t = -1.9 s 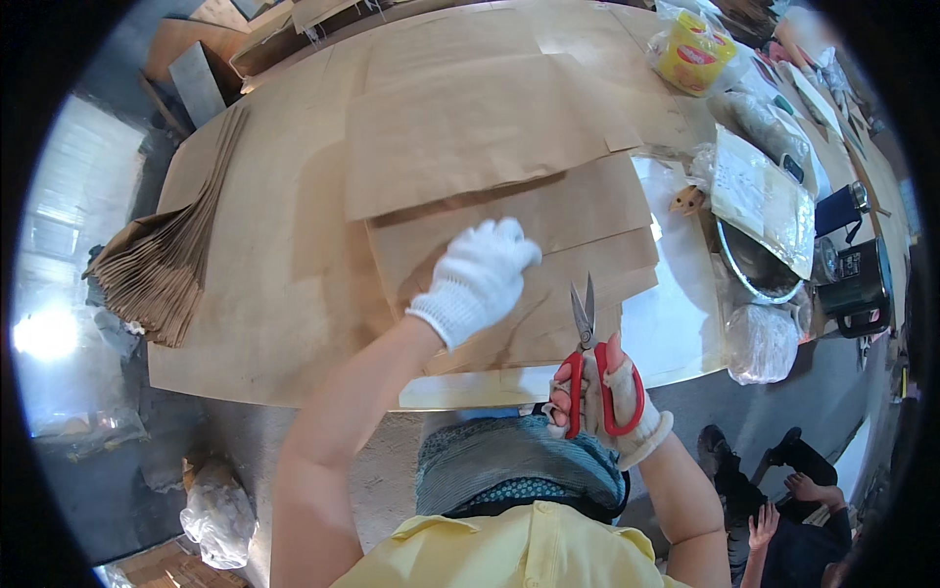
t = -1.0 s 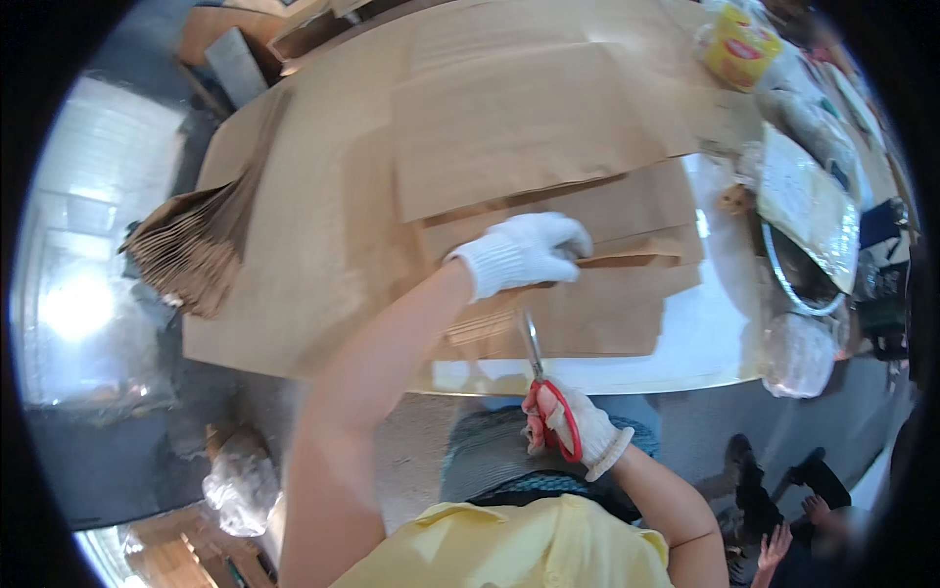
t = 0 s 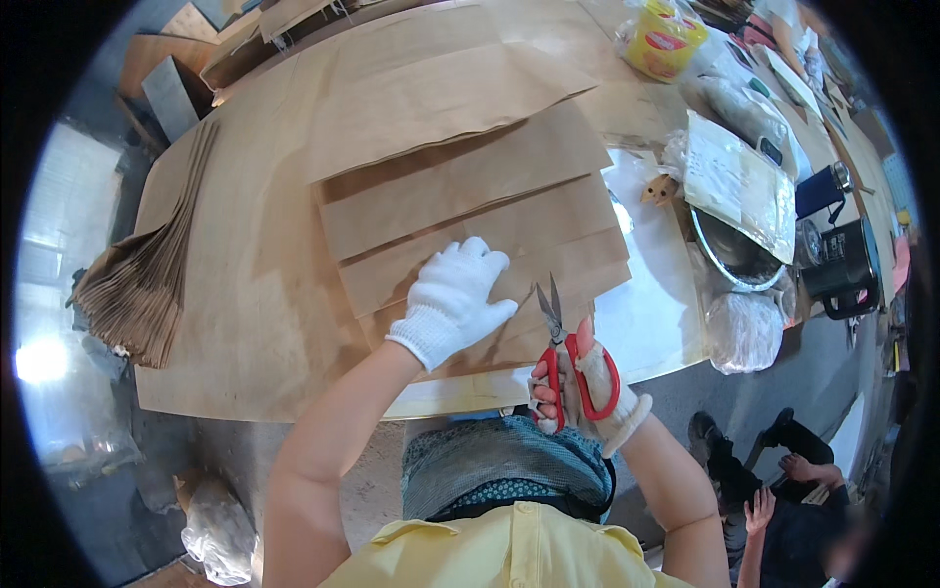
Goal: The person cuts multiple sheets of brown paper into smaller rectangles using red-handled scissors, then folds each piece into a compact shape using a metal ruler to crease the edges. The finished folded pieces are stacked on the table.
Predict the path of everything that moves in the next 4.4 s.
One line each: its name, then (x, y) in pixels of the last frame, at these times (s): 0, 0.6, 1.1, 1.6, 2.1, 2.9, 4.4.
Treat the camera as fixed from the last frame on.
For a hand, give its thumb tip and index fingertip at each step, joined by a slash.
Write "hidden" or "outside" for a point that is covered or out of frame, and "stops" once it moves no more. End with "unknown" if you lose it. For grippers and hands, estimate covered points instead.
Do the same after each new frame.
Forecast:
red-handled scissors: (566, 353) (617, 319) (440, 393) (565, 356) (620, 319) (509, 381) (586, 346)
brown paper bag: (514, 276) (526, 270) (506, 266) (455, 190) stops
brown paper bag: hidden hidden hidden (516, 277) (522, 268) (490, 196) (458, 193)
left hand: (505, 303)/(496, 267) (499, 292)/(495, 281) (505, 272)/(500, 267) (489, 268)/(487, 255) (493, 292)/(490, 270) (453, 213)/(465, 205) (486, 289)/(492, 268)
right hand: (596, 307)/(535, 376) (616, 308)/(600, 346) (420, 395)/(433, 415) (589, 319)/(534, 381) (616, 308)/(602, 347) (503, 374)/(499, 410) (579, 336)/(569, 367)

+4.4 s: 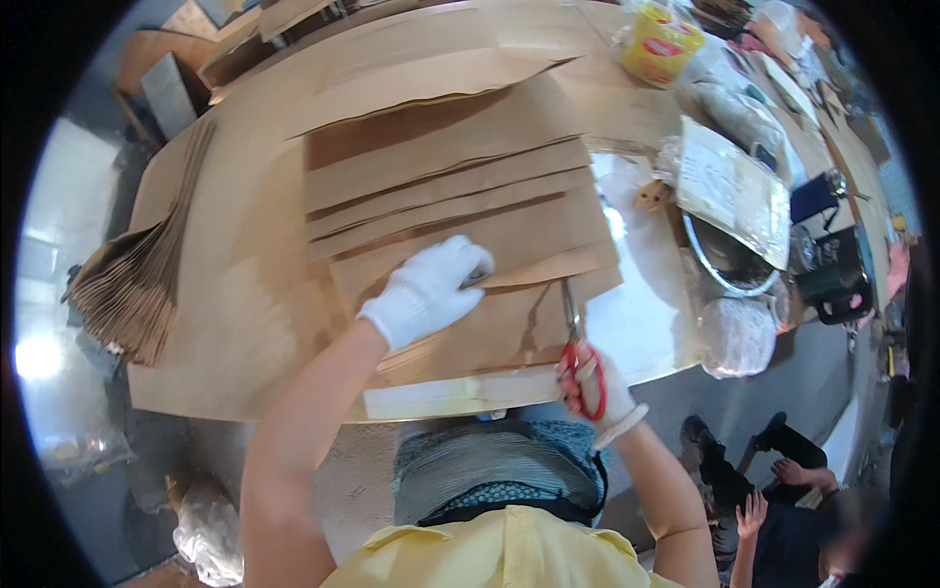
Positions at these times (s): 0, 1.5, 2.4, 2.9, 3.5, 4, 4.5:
red-handled scissors: (577, 350) (590, 339) (553, 367) (601, 332) (427, 394) (549, 361) (608, 322)
brown paper bag: (507, 270) (455, 204) stops
brown paper bag: hidden (507, 268) (462, 223) stops
brown paper bag: hidden hidden (511, 270) (514, 262) (507, 261) (482, 233) (482, 233)
left hand: (478, 292)/(484, 272) (481, 293)/(481, 274) (463, 257)/(473, 247) (485, 297)/(483, 276) (481, 294)/(485, 272) (471, 280)/(482, 260) (482, 295)/(483, 271)
right hand: (570, 340)/(560, 372) (586, 330)/(573, 362) (576, 329)/(518, 390) (610, 315)/(579, 359) (408, 393)/(419, 416) (576, 325)/(518, 379) (607, 311)/(590, 347)

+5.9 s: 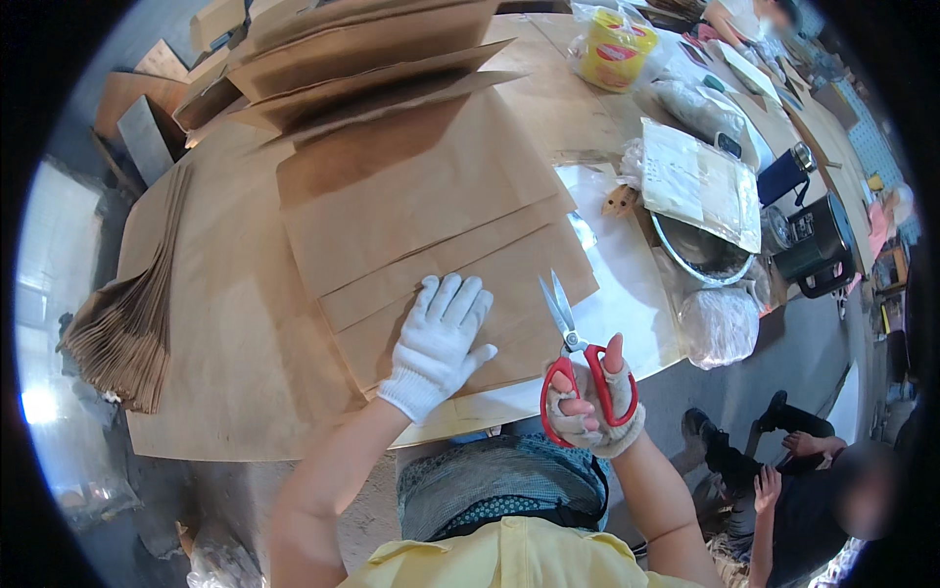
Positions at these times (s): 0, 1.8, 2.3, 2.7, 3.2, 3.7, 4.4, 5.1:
red-handled scissors: (579, 357) (439, 419) (529, 374) (541, 357) (585, 340) (437, 421) (509, 392) (545, 360)
brown paper bag: (492, 287) (495, 265) (458, 235) (467, 258) (467, 258) (467, 258) hidden hidden
brown paper bag: hidden hidden (485, 296) (498, 300) (499, 287) (493, 287) (388, 53) hidden
left hand: (486, 348)/(484, 297) (469, 308)/(470, 282) (422, 261)/(434, 253) (481, 326)/(470, 295) (466, 305)/(462, 295) (469, 312)/(470, 289) (386, 56)/(368, 29) (486, 326)/(468, 292)
right hand: (629, 331)/(569, 387) (435, 423)/(444, 438) (537, 349)/(502, 404) (561, 318)/(513, 381) (578, 324)/(568, 368) (426, 424)/(439, 442) (508, 388)/(499, 412) (571, 320)/(520, 384)

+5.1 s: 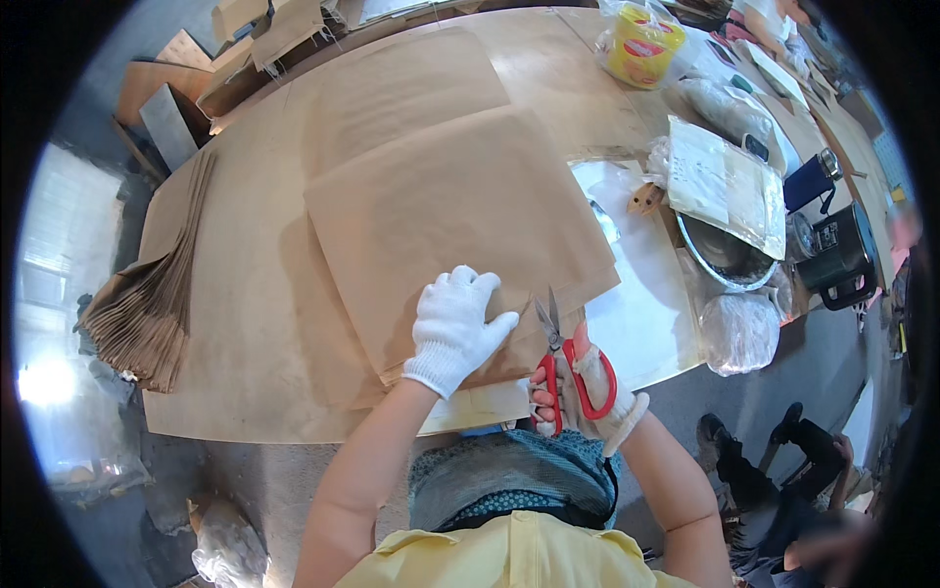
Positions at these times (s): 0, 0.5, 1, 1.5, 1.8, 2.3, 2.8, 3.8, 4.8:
red-handled scissors: (562, 357) (565, 335) (563, 351) (562, 342) (580, 365) (477, 402) (515, 386) (490, 402) (566, 361)
brown paper bag: (452, 228) (452, 228) (452, 228) (453, 230) (454, 219) (442, 211) (437, 191) stops
brown paper bag: hidden hidden hidden hidden hidden hidden (492, 299) (517, 274) (500, 256)
left hand: (506, 320)/(489, 285) (505, 312)/(483, 283) (503, 314)/(482, 283) (502, 309)/(484, 283) (485, 302)/(479, 285) (485, 300)/(490, 279) (449, 247)/(460, 240) (491, 303)/(495, 282) (507, 318)/(494, 290)
right hand: (591, 318)/(536, 380) (589, 301)/(542, 360) (594, 307)/(537, 371) (592, 298)/(536, 363) (586, 335)/(566, 382) (469, 400)/(470, 425) (509, 373)/(497, 412) (484, 399)/(480, 424) (588, 325)/(537, 385)

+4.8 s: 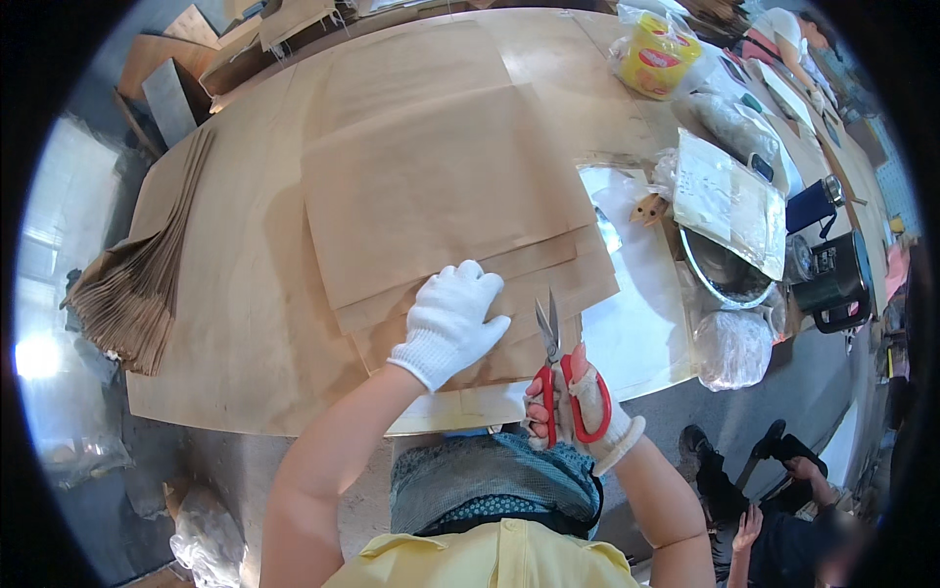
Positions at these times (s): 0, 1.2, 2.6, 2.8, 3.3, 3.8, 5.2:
red-handled scissors: (560, 367) (433, 410) (598, 344) (493, 405) (446, 421) (548, 368) (443, 414)
brown paper bag: (526, 297) (519, 278) (519, 268) (519, 268) hidden hidden hidden
brown paper bag: hidden hidden (520, 288) (526, 281) (509, 256) (399, 44) hidden
left hand: (501, 320)/(490, 290) (481, 293)/(485, 279) (486, 309)/(485, 291) (487, 308)/(490, 287) (467, 270)/(454, 263) (491, 279)/(485, 263) (458, 268)/(467, 259)
right hand: (585, 332)/(529, 389) (413, 406)/(426, 428) (593, 331)/(581, 368) (491, 400)/(483, 426) (434, 417)/(444, 441) (557, 351)/(518, 393) (433, 416)/(444, 438)

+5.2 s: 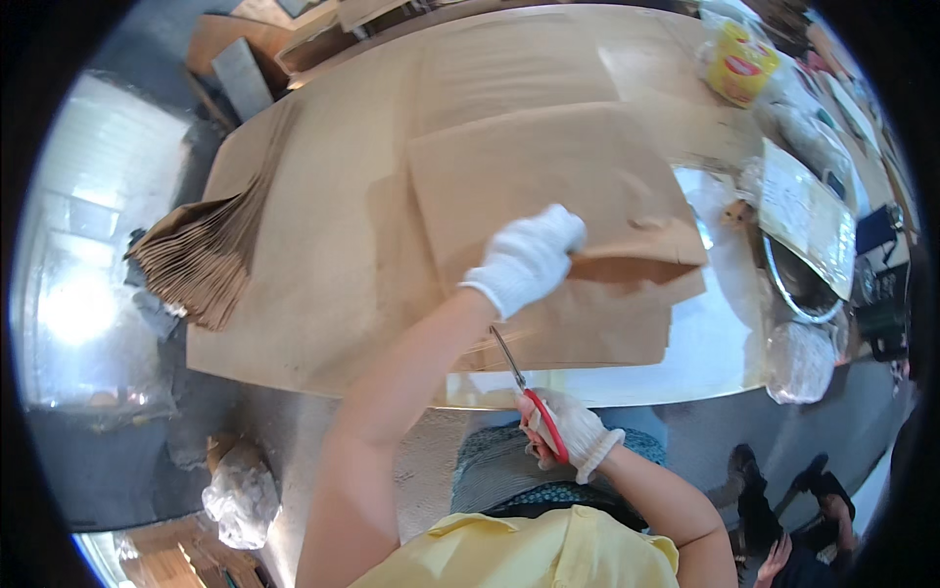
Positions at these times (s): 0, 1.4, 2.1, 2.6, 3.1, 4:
red-handled scissors: (529, 394) (518, 388) (644, 355) (644, 349) (679, 346) (569, 420)
brown paper bag: (546, 198) (545, 179) (545, 179) (545, 179) (545, 179) hidden
brown paper bag: (602, 301) (610, 269) (618, 257) (618, 257) (618, 257) hidden
brown paper bag: hidden (613, 297) (613, 297) (614, 287) (614, 280) (621, 52)
left hand: (563, 251)/(572, 244) (578, 283)/(582, 274) (594, 296)/(591, 276) (591, 301)/(597, 271) (584, 301)/(589, 275) (567, 38)/(546, 22)
right hand: (520, 394)/(524, 418) (505, 389)/(506, 415) (660, 331)/(618, 378) (664, 321)/(620, 370) (678, 332)/(661, 367) (555, 428)/(562, 435)

